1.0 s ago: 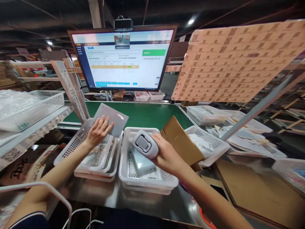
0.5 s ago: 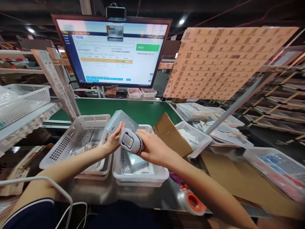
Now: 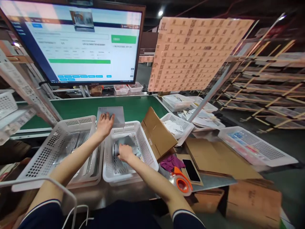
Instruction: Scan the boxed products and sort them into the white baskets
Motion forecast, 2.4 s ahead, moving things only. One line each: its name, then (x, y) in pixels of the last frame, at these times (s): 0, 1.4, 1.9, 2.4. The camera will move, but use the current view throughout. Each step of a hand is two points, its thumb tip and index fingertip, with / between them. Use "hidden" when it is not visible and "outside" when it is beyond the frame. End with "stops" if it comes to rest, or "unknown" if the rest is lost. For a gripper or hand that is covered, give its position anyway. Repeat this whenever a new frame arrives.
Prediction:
gray handheld barcode scanner: (117, 150) hidden (110, 156) (127, 160)
flat gray product box: (111, 116) (121, 140) stops
small clear plastic box: hidden (58, 133) (106, 132) (112, 146)
left hand: (110, 124)/(113, 115) (71, 142)/(65, 142) (105, 126)/(102, 126) (82, 135)/(81, 137)

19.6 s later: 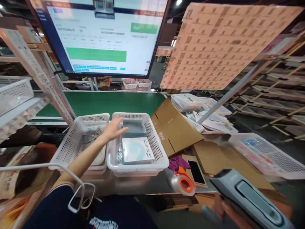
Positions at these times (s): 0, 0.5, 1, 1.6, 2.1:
gray handheld barcode scanner: hidden (234, 183) (195, 166) (143, 135) (142, 134)
clear plastic product packet: hidden hidden (90, 116) (125, 127) (124, 123)

